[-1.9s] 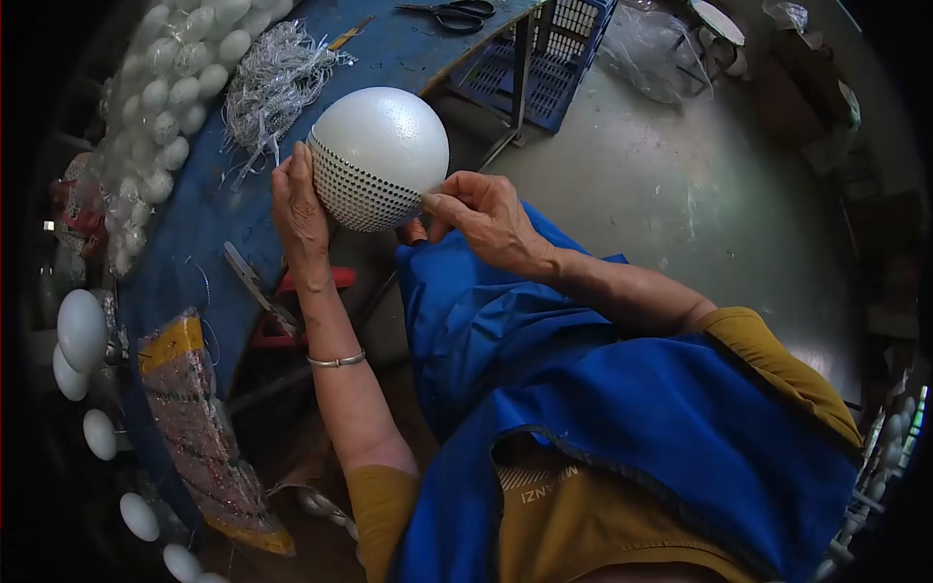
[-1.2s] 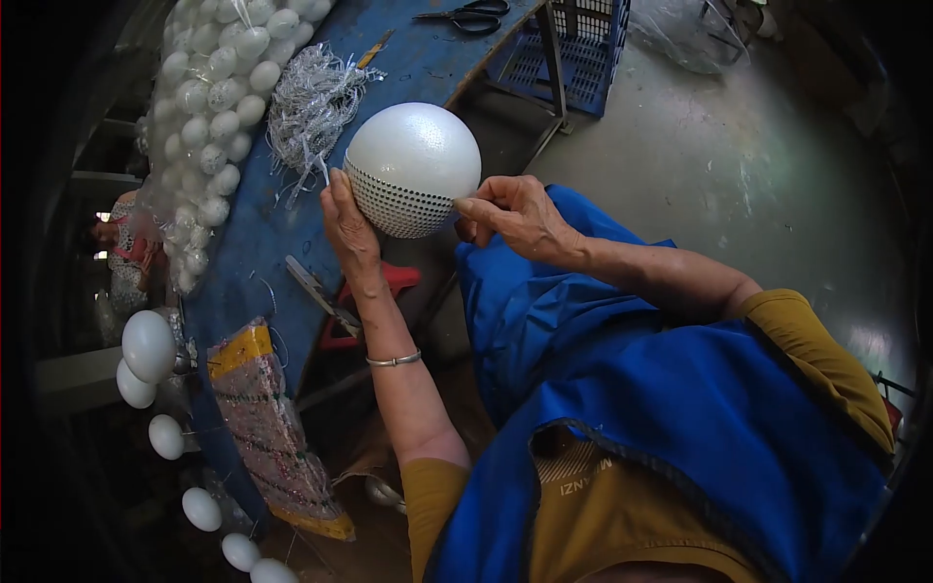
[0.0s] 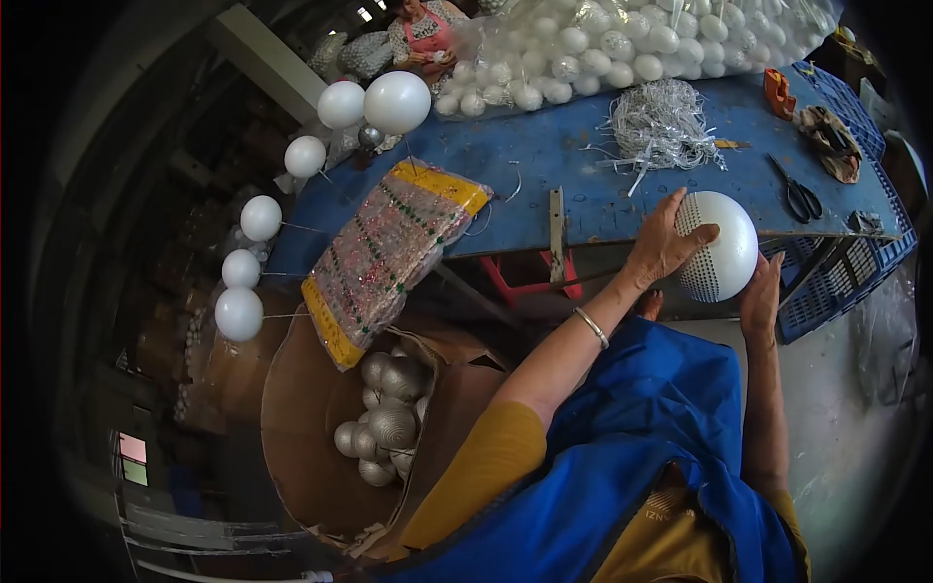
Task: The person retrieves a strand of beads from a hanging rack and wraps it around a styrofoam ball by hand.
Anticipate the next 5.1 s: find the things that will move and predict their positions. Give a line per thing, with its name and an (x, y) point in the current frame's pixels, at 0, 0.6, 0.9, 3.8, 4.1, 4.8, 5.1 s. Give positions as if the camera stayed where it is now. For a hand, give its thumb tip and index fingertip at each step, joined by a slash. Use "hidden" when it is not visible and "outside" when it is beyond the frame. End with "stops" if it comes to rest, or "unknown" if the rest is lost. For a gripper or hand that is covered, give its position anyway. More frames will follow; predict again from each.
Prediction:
right hand: (780, 254)/(744, 240) (794, 245)/(765, 235) (788, 235)/(760, 233) unknown

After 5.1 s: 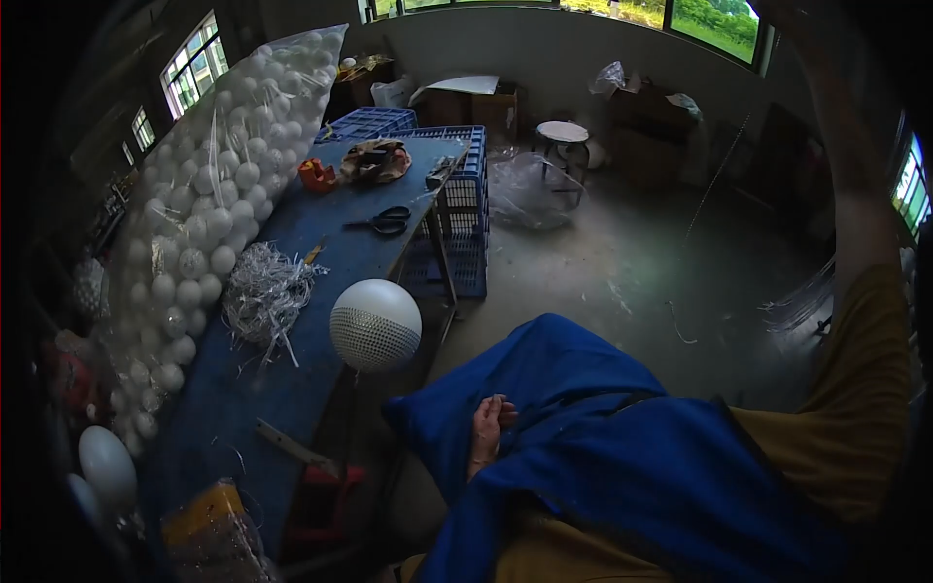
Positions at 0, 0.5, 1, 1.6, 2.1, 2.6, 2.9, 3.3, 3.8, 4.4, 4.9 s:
thin silver bead strand: (716, 178) (607, 297) (596, 300) (575, 306) (560, 353) (533, 341) (516, 338) (524, 340) (528, 336) (524, 334) (486, 336)
left hand: (495, 395)/(506, 398) (450, 424)/(465, 416) (523, 349)/(518, 339) (520, 435)/(530, 447) (473, 501)/(483, 507) (498, 403)/(497, 411) (498, 407)/(501, 421) (506, 406)/(509, 417) (478, 416)/(483, 418) (493, 395)/(497, 401) (406, 333)/(350, 317)
right hand: (766, 56)/(770, 50) (622, 233)/(616, 235) (523, 318)/(510, 315) (622, 136)/(618, 128) (617, 189)/(613, 187) (505, 401)/(503, 403) (503, 385)/(490, 383) (509, 396)/(500, 405) (509, 381)/(515, 394) (510, 388)/(507, 398) (496, 332)/(494, 347)

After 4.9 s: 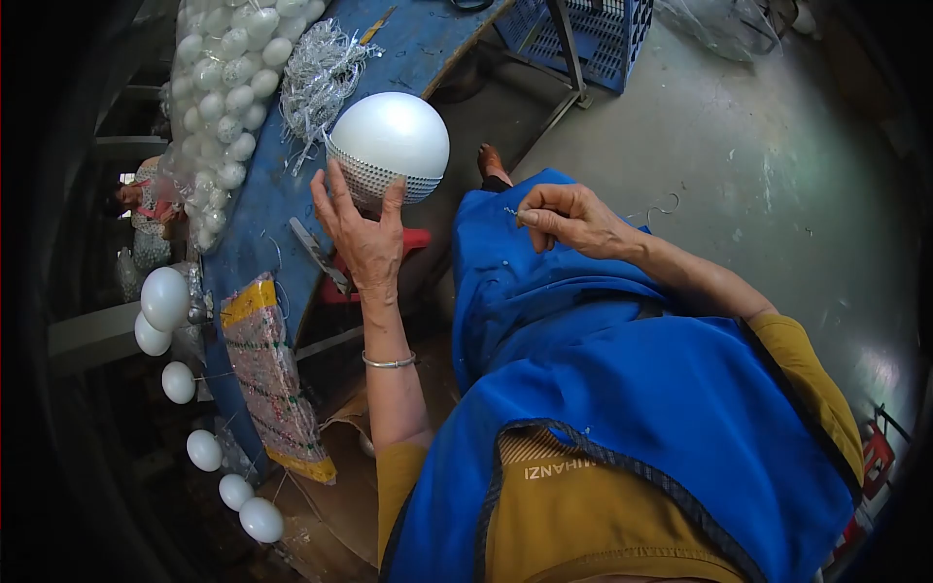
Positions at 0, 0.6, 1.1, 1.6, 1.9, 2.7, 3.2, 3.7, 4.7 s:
thin silver bead strand: (515, 213) (473, 220) (445, 220) (390, 181) (366, 172) (384, 172) (391, 169) (396, 166) (495, 217)
left hand: (406, 182)/(334, 159) (345, 168)/(311, 151) (343, 168)/(306, 156) (328, 162)/(317, 149) (327, 162)/(315, 151) (356, 166)/(307, 158) (362, 166)/(310, 156) (360, 166)/(306, 159) (335, 156)/(314, 149)
right hand: (526, 215)/(523, 229) (487, 221)/(487, 235) (453, 222)/(460, 233) (388, 188)/(391, 173) (379, 177)/(371, 169) (390, 179)/(390, 171) (395, 172)/(404, 161) (394, 167)/(410, 155) (490, 225)/(484, 211)

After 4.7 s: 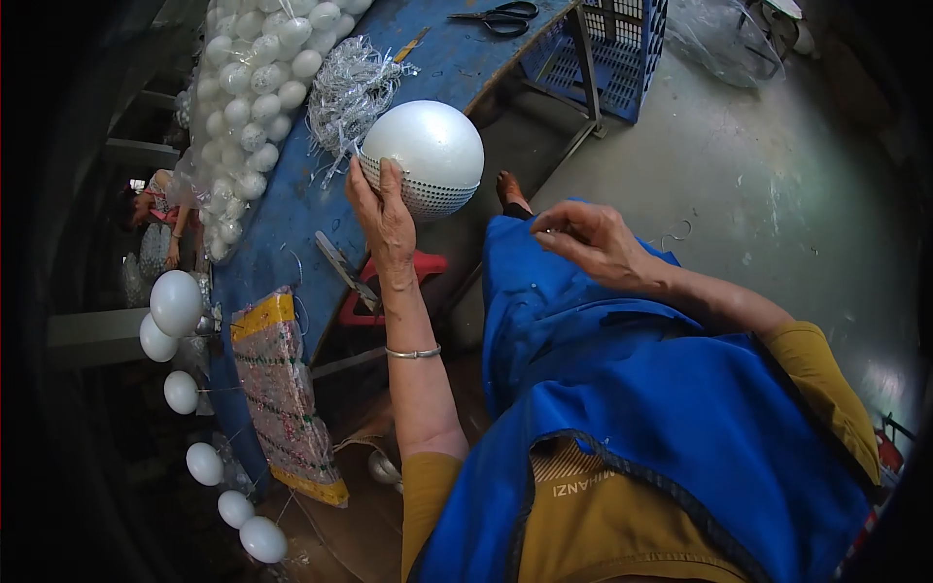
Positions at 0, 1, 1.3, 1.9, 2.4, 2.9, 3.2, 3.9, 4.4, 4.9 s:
thin silver bead strand: (548, 232) (428, 178) (433, 179) (515, 207) (565, 276) (426, 181) (426, 179) (425, 179) (447, 183) (479, 190)
left hand: (385, 163)/(358, 156) (405, 175)/(359, 161) unknown
right hand: (544, 239)/(536, 226) (439, 181)/(440, 175) (441, 179)/(448, 171) (528, 201)/(522, 206) (576, 276)/(568, 278) (429, 184)/(431, 188) (430, 181)/(433, 184) (428, 181)/(433, 186) (449, 187)/(465, 197) (496, 196)/(506, 214)

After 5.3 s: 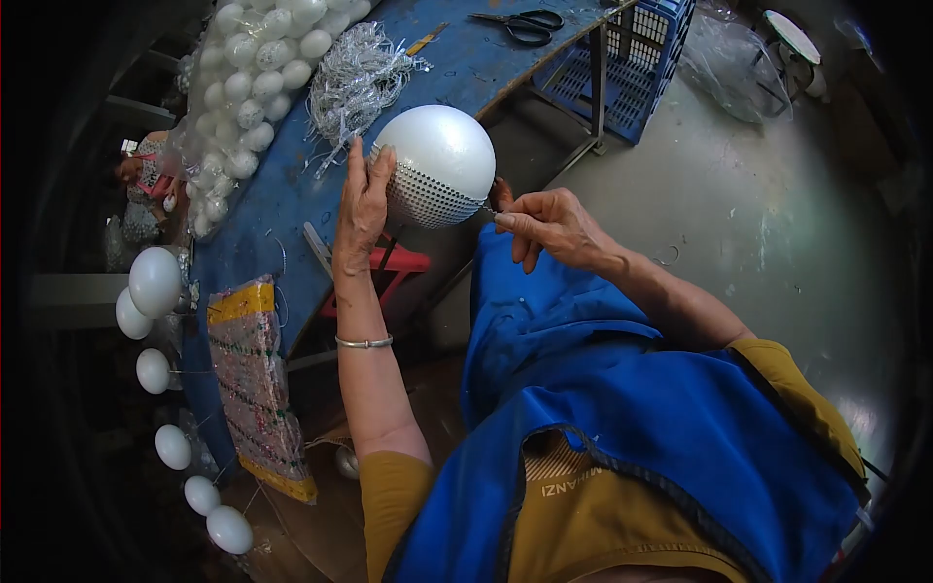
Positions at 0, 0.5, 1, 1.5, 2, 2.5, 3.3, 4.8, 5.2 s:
thin silver bead strand: (488, 208) (486, 207) (493, 209) (495, 215) (499, 212) (501, 215) (493, 226) (494, 237) (495, 237)
left hand: (385, 147)/(360, 139) (379, 142)/(340, 135) (375, 134)/(352, 128) (393, 147)/(374, 132) (382, 140)/(377, 142) (407, 165)/(382, 152) (412, 173)/(385, 162) stops
right hand: (501, 216)/(504, 235) (499, 211)/(500, 231) (503, 214)/(500, 229) (511, 224)/(509, 245) (516, 220)/(513, 237) (519, 226)/(517, 243) (505, 237)/(504, 258) (507, 249)/(507, 267) (506, 251)/(506, 266)

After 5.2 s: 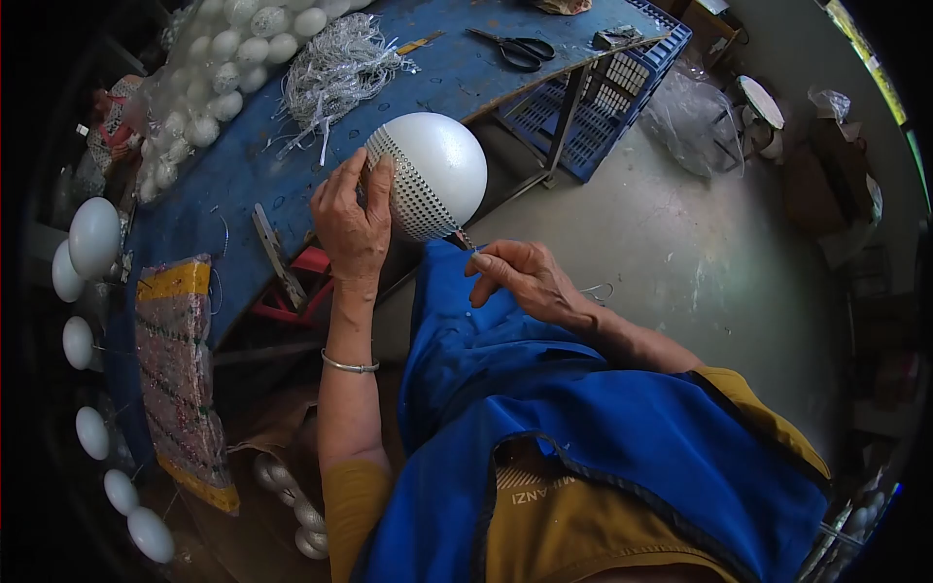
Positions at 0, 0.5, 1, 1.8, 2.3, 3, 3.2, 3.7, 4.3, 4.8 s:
thin silver bead strand: (468, 242) (469, 245) (467, 246) (465, 234) (463, 236) (466, 226) (466, 230) (474, 226) (479, 229) (476, 222)
left hand: (396, 166)/(364, 152) (388, 165)/(358, 148) (395, 170)/(354, 151) (392, 170)/(354, 144) (391, 166)/(354, 143) (384, 163)/(354, 143) (384, 164)/(355, 144) (370, 151)/(347, 143) (376, 156)/(340, 139) (367, 155)/(356, 148)
right hand: (480, 256)/(472, 274) (483, 264)/(474, 279) (480, 270)/(473, 282) (472, 251)/(472, 261) (471, 259)/(473, 268) (475, 243)/(474, 250) (475, 246)/(478, 260) (491, 239)/(486, 259) (505, 243)/(497, 267) (498, 235)/(490, 263)

